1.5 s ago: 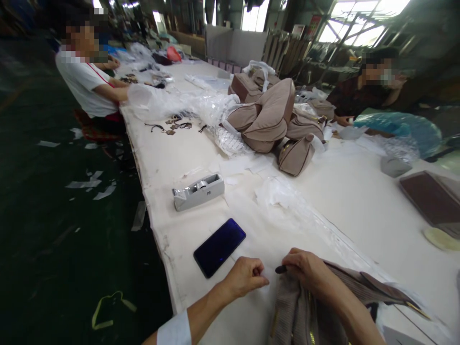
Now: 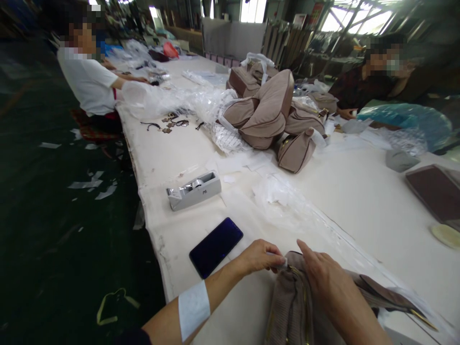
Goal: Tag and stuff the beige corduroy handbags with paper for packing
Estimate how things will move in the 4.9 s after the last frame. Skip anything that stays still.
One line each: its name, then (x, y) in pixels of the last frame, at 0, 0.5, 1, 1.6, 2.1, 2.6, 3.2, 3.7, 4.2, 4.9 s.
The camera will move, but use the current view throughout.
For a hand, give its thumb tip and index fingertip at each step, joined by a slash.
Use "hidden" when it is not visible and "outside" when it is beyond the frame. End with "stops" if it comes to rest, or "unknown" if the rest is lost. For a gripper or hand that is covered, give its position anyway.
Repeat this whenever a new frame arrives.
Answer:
beige corduroy handbag with gold zippers: (305, 307) (307, 303) (305, 304) (304, 302) (303, 299) (303, 302) (302, 300) (302, 297) (305, 295) (315, 300)
small white tissue paper piece: (284, 261) (280, 250) (281, 258) (275, 253) (280, 258) (276, 254) (275, 254) (277, 249) (273, 252) (276, 263)
left hand: (287, 262)/(284, 266) (294, 259)/(288, 253) (283, 253)/(283, 245) (277, 257)/(277, 255) (282, 264)/(284, 263) (279, 256)/(279, 256) (276, 258)/(277, 257) (276, 256)/(278, 257) (276, 258)/(276, 256) (275, 263)/(279, 263)
right hand: (309, 264)/(296, 244) (296, 262)/(291, 244) (290, 255)/(283, 242) (282, 258)/(283, 262) (293, 254)/(284, 242) (285, 253)/(283, 253) (282, 255)/(284, 261) (281, 255)/(277, 253) (284, 255)/(280, 262) (286, 274)/(284, 280)

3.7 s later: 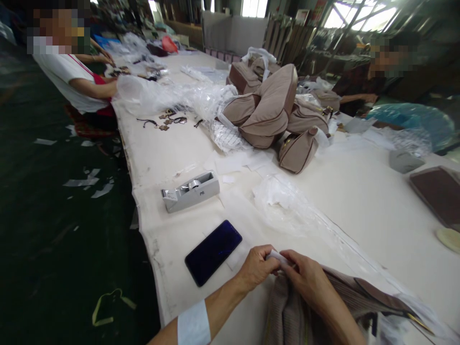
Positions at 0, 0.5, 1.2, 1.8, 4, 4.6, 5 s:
beige corduroy handbag with gold zippers: (305, 311) (308, 309) (320, 315) (320, 339) outside (315, 330) (318, 332)
small white tissue paper piece: (278, 257) (274, 260) (277, 271) (273, 282) (291, 293) (284, 287) (286, 287)
left hand: (277, 265)/(279, 265) (277, 266)/(277, 264) (276, 272)/(280, 271) (288, 283)/(279, 288) (296, 297)/(286, 300) (287, 290)/(281, 292) (287, 291)/(282, 293)
right hand: (282, 264)/(278, 261) (286, 264)/(281, 271) (288, 285)/(285, 290) (280, 290)/(281, 287) (311, 322)/outside (282, 286)/(288, 305) (279, 290)/(292, 307)

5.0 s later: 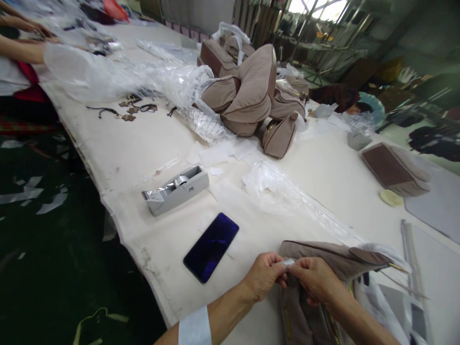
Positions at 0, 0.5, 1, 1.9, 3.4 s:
beige corduroy handbag with gold zippers: (320, 292) (320, 296) (329, 309) (329, 297) (321, 298)
small white tissue paper piece: (288, 263) (287, 261) (285, 255) (283, 256) (275, 258)
left hand: (291, 266)/(285, 268) (284, 263)/(283, 265) (279, 259)/(282, 265) (284, 258)/(278, 257) (284, 262)/(275, 263)
right hand: (282, 266)/(296, 277) (286, 264)/(290, 274) (284, 259)/(285, 269) (283, 261)/(279, 270) (394, 296)/(379, 281)

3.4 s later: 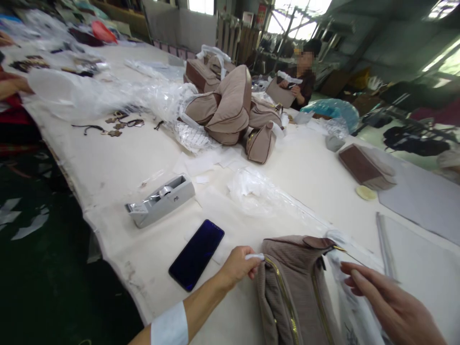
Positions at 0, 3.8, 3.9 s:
beige corduroy handbag with gold zippers: (296, 290) (307, 324) (307, 324)
small white tissue paper piece: (254, 257) (282, 246) (282, 246)
left hand: (263, 260)/(256, 263) (343, 314)/(327, 308) (342, 315)/(324, 307)

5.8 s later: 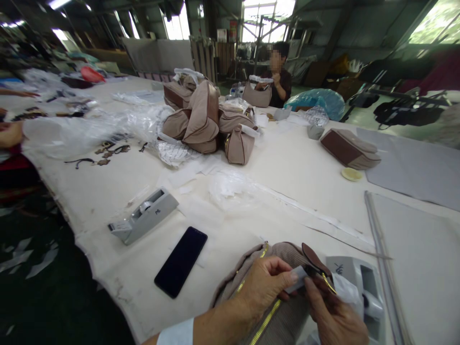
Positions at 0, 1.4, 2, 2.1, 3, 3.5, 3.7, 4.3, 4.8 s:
beige corduroy handbag with gold zippers: (270, 302) (270, 308) (267, 324) (268, 322) (267, 317) (265, 314) (267, 315) (267, 310) (277, 315)
small white tissue paper piece: (296, 279) (295, 266) (288, 284) (290, 285) (297, 287) (292, 284) (293, 283) (297, 293) (301, 302)
left hand: (300, 273)/(292, 277) (299, 267)/(298, 271) (295, 296)/(299, 293) (299, 298)/(299, 288) (301, 289)/(302, 298) (302, 290)/(298, 288) (299, 288)/(297, 287) (303, 299)/(297, 292) (307, 293)/(300, 298)

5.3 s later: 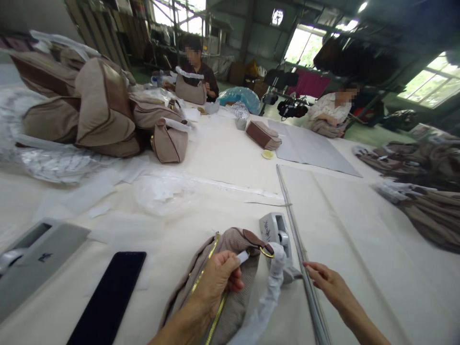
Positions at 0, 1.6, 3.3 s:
beige corduroy handbag with gold zippers: (216, 289) (210, 291) (217, 277)
small white tissue paper piece: (242, 257) (240, 257) (240, 274)
left hand: (242, 256)/(236, 267) (240, 257)/(237, 264) (237, 276)/(240, 283)
right hand: (308, 267)/(304, 266) (261, 272)/(266, 285) (250, 267)/(242, 273)

